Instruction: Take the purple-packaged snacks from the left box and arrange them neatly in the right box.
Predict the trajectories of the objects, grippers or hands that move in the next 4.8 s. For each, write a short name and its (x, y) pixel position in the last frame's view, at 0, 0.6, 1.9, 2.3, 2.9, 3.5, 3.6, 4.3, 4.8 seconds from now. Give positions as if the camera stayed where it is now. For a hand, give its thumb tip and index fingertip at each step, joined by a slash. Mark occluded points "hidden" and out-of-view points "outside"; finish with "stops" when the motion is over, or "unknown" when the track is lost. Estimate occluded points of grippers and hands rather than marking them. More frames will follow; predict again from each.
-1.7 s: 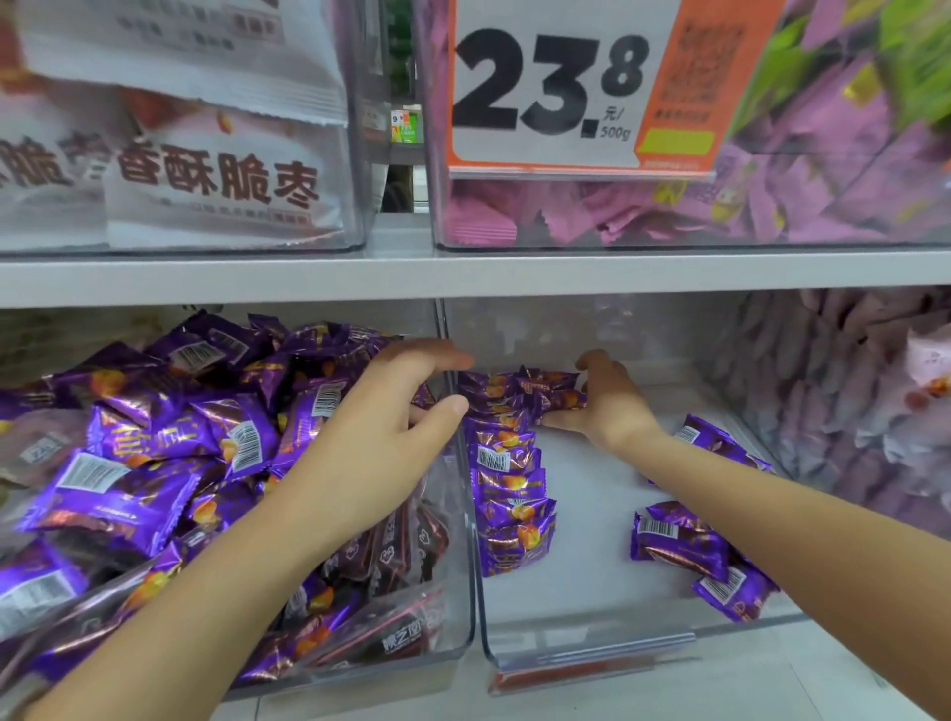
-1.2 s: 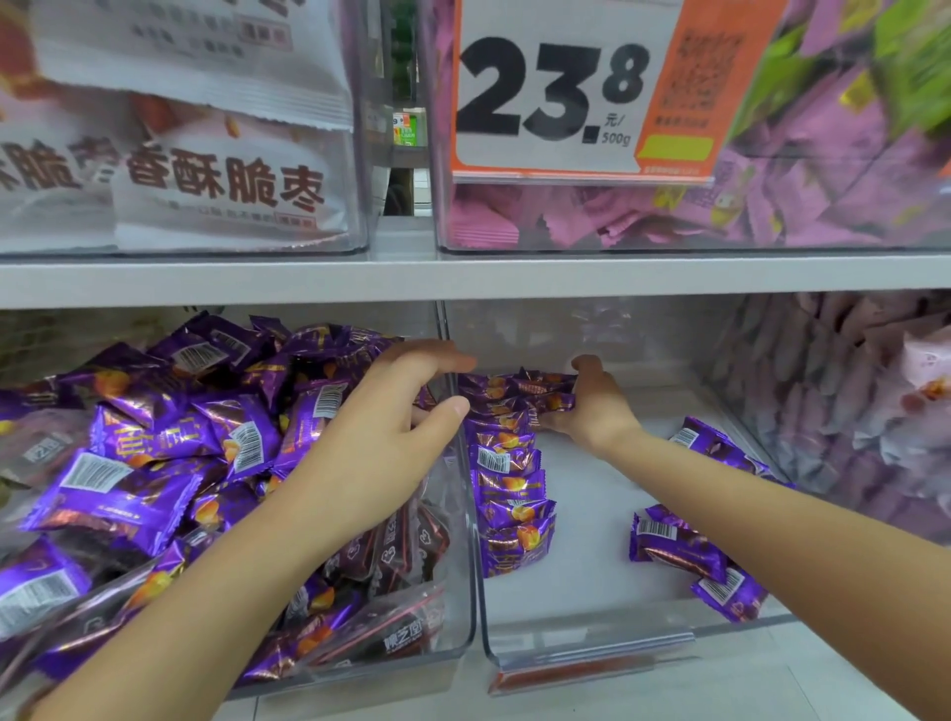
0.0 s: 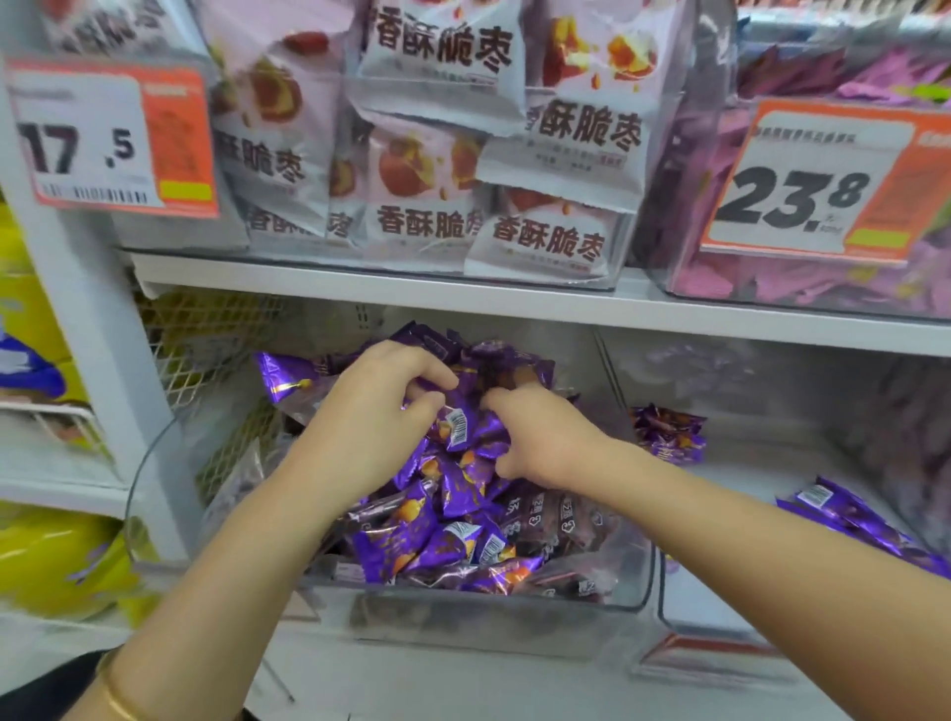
purple snack packet: hidden (570, 360) (777, 483) (794, 488) (749, 480) (752, 457) stops
purple snack packet: (490, 431) (550, 402) (721, 459) (740, 458) (716, 456) (729, 491) (719, 504) (701, 494) (696, 482)
left hand: (433, 391)/(457, 380) (484, 445)/(473, 392) (616, 430)/(649, 406) stops
right hand: (487, 465)/(483, 407) (539, 385)/(519, 378) (707, 498)/(708, 476) (710, 492)/(719, 476) (691, 473)/(702, 452) (725, 515)/(730, 486) (717, 533)/(723, 504) (702, 520)/(696, 466) (702, 505)/(701, 460)

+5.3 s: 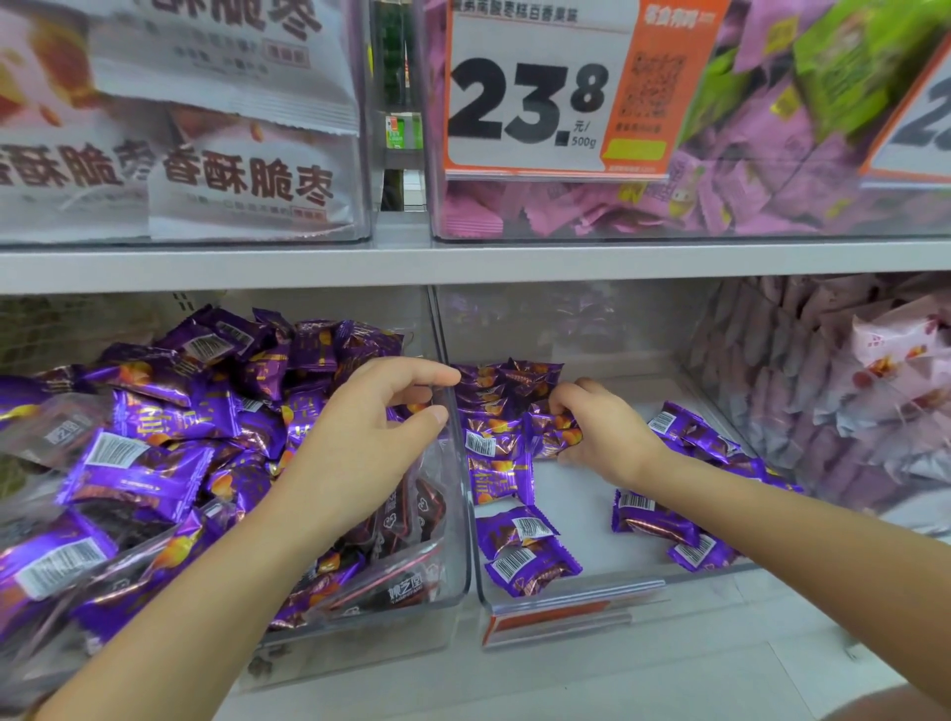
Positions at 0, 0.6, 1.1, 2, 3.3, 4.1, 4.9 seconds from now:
purple snack packet: (516, 529) (516, 529) (516, 529) (516, 529) (519, 508) (509, 488) (501, 490)
purple snack packet: (532, 566) (532, 566) (532, 566) (532, 566) (522, 532) (510, 511) (513, 530)
right hand: (555, 454)/(556, 411) (551, 457)/(539, 399) (539, 450)/(543, 401) (551, 450)/(563, 417) (529, 536)/(490, 495) (523, 481)/(514, 477) (517, 546)/(520, 508)

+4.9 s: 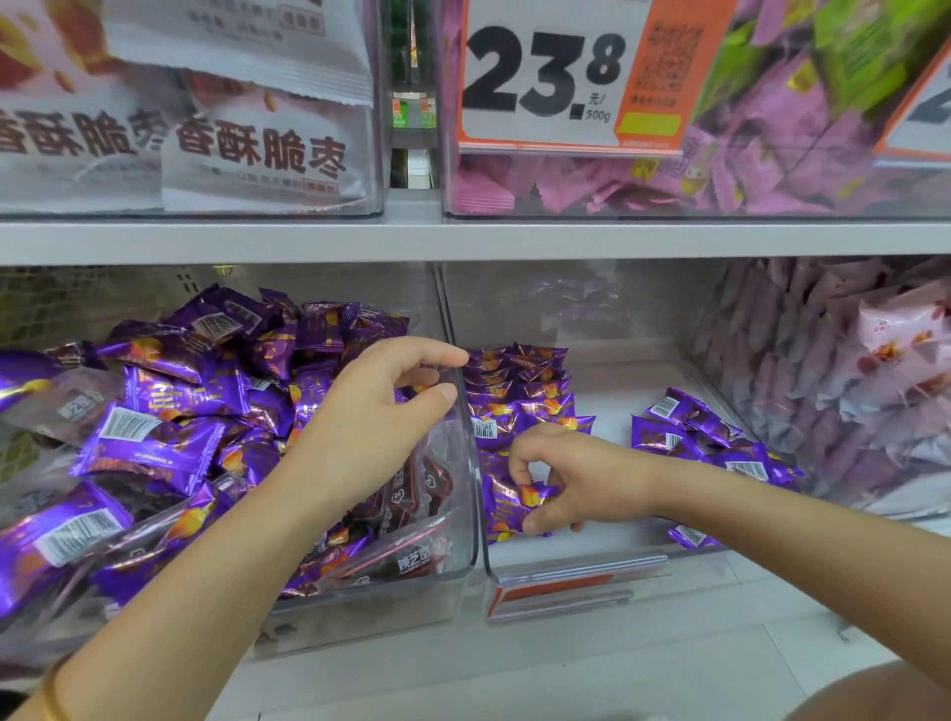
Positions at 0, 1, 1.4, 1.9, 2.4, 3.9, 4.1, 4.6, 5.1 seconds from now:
purple snack packet: (517, 508) (512, 493) (512, 491) (508, 492) (513, 484) (510, 495) stops
left hand: (451, 384)/(478, 351) (451, 385)/(477, 355) (450, 385)/(479, 354) (449, 387)/(479, 355) (452, 385)/(478, 353) (427, 366)/(455, 333) (349, 325)/(370, 295) (309, 392)/(334, 370) (224, 356)/(200, 309)
right hand: (520, 524)/(524, 487) (531, 501)/(530, 457) (512, 511)/(506, 418) (513, 503)/(472, 398) (512, 501)/(472, 426) (504, 507)/(505, 432) (506, 510)/(507, 437) (494, 432)/(500, 378) (349, 457)/(344, 357)

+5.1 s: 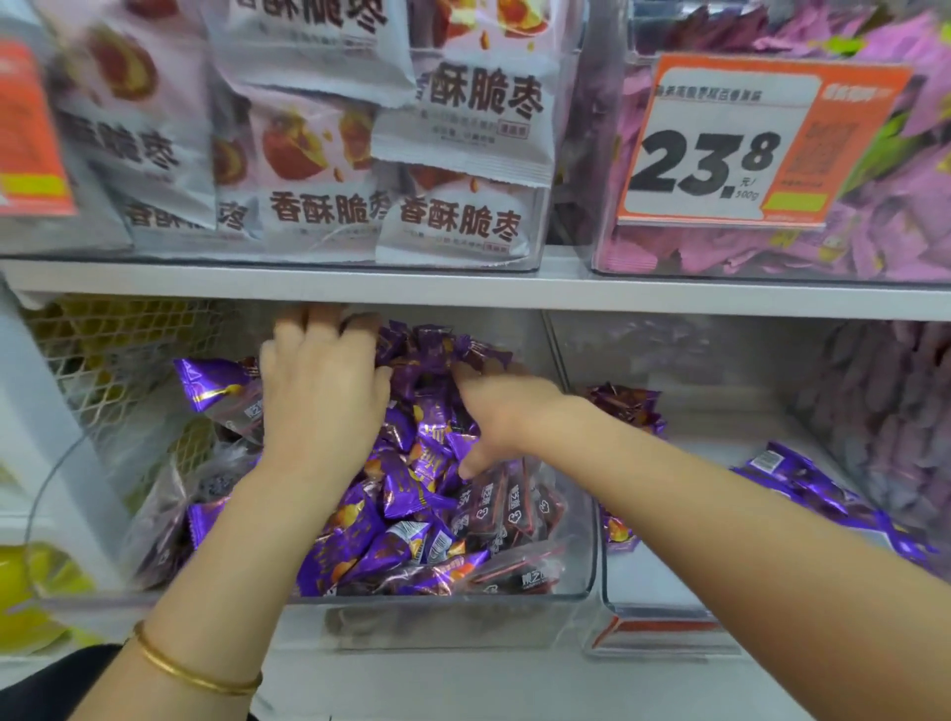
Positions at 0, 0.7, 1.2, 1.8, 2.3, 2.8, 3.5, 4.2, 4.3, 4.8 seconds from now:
purple snack packet: hidden (377, 373) (536, 391) (625, 564) (619, 576) stops
purple snack packet: (481, 357) (496, 342) (655, 369) (643, 519) (632, 541) (701, 476) (661, 487) (664, 476) stops
purple snack packet: hidden (439, 425) (684, 486) hidden hidden (783, 538) (783, 512) (784, 491) (775, 506) (735, 510)
left hand: (373, 377)/(358, 336) (404, 338)/(377, 354) (577, 409)/(568, 355) (611, 434)/(640, 395) (608, 431)/(636, 393) (610, 429)/(639, 391) (625, 427)/(647, 398) (628, 429)/(655, 398) (622, 431)/(652, 399) (629, 433)/(650, 400)
right hand: (462, 476)/(459, 384) (428, 378)/(435, 377) (579, 392)/(583, 376) (630, 552)/(617, 514) (610, 559)/(607, 516) (661, 498)/(662, 475) (677, 482)/(646, 448) (719, 511)/(711, 480) (711, 522)/(710, 493) (694, 525)/(706, 490)

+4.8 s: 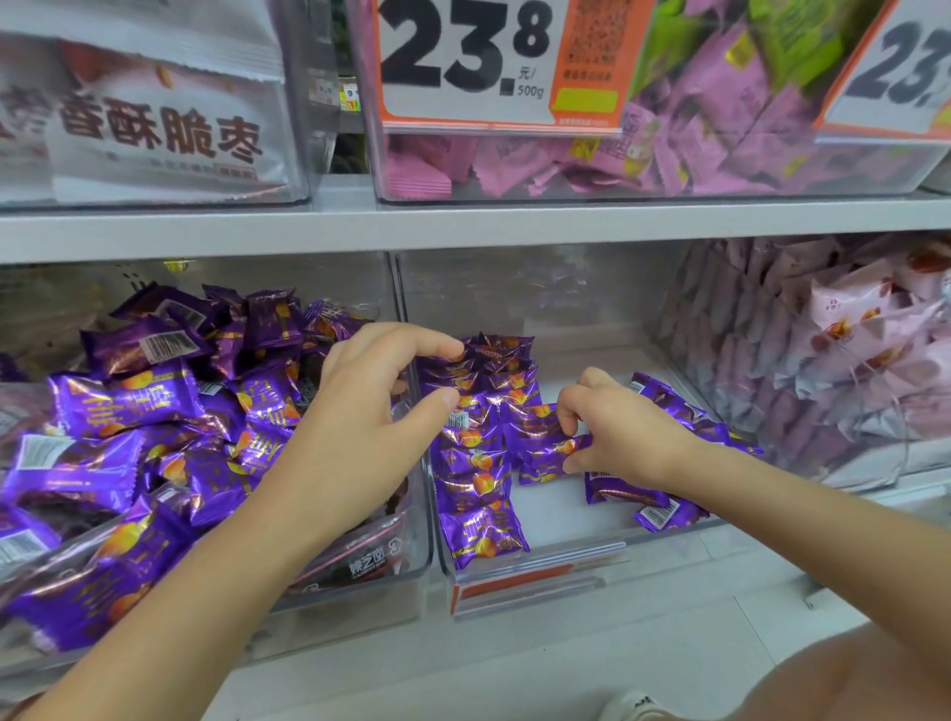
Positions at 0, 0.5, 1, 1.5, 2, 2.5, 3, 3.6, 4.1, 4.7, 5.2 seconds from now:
purple snack packet: (551, 458) (536, 457) (538, 459) (578, 463) (578, 463) (578, 463) (578, 463) (578, 463) (568, 471) (561, 453) (558, 442)
purple snack packet with barcode: (624, 489) (624, 489) (624, 489) (631, 483) (636, 393) (634, 383) (609, 385) (633, 379) (645, 375) stops
purple snack packet with barcode: (667, 514) (667, 514) (667, 514) (667, 514) (667, 514) (670, 502) (676, 446) (669, 453) hidden hidden hidden
bunch of purple snack packets: (691, 416) (691, 416) (691, 416) (663, 408) (691, 429) (659, 378) (653, 371) (655, 372) (681, 401) stops
right hand: (561, 465)/(569, 430) (546, 456)/(561, 430) (540, 468)/(557, 428) (665, 519)/(591, 481) (645, 425)/(601, 391) (682, 510)/(646, 507) (643, 418)/(604, 399) (640, 441)/(634, 402) (550, 492)/(559, 442) (548, 463)/(544, 416) (558, 462)/(551, 419)

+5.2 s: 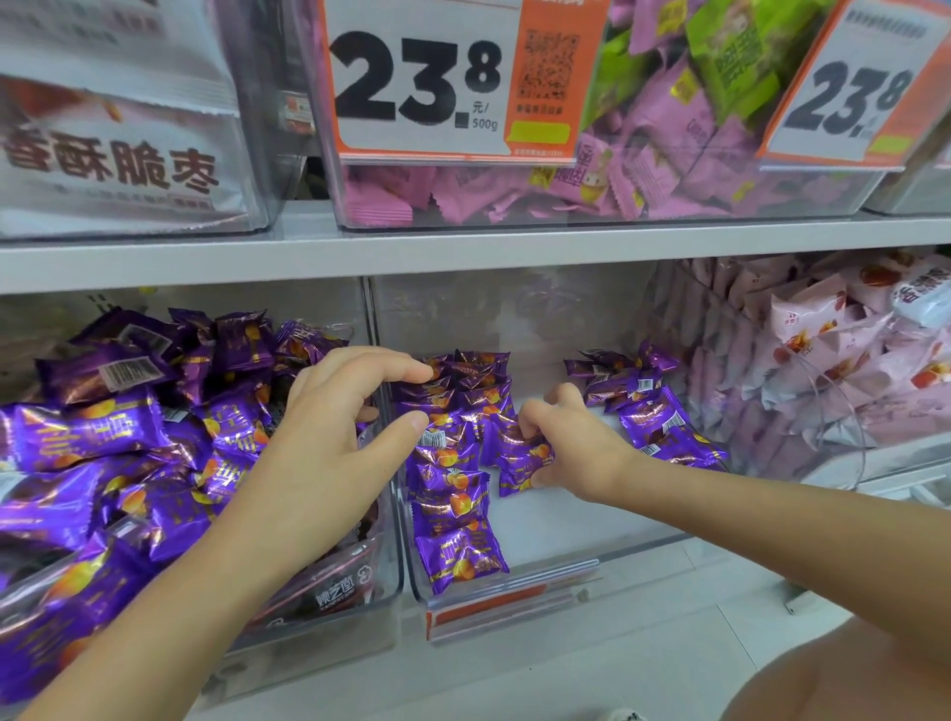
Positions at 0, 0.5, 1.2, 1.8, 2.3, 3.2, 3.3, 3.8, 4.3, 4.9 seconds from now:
purple snack packet: (523, 464) (501, 463) hidden hidden hidden hidden hidden hidden hidden hidden
handful of purple snack packets: hidden hidden hidden (62, 531) (69, 545) (44, 441) (48, 435) (32, 435) (51, 434) (157, 392)
purple snack packet: hidden hidden hidden (186, 462) (181, 470) (200, 410) (212, 409) (155, 419) (134, 423) (228, 384)
left hand: (420, 414)/(444, 373) (425, 410)/(443, 372) (114, 400)/(159, 383) (136, 605)/(85, 409) (96, 592)/(86, 477) (82, 463)/(15, 401) (85, 457)/(30, 412) (80, 419)/(24, 383) (93, 447)/(77, 378) (95, 503)/(189, 431)
right hand: (535, 478)/(527, 435) (506, 476)/(505, 431) (361, 450)/(326, 450) (128, 566)/(162, 405) (116, 537)/(158, 442) (214, 423)/(193, 405) (225, 423)/(199, 400) (105, 419)/(92, 404) (77, 415)/(92, 401) (197, 358)/(174, 357)

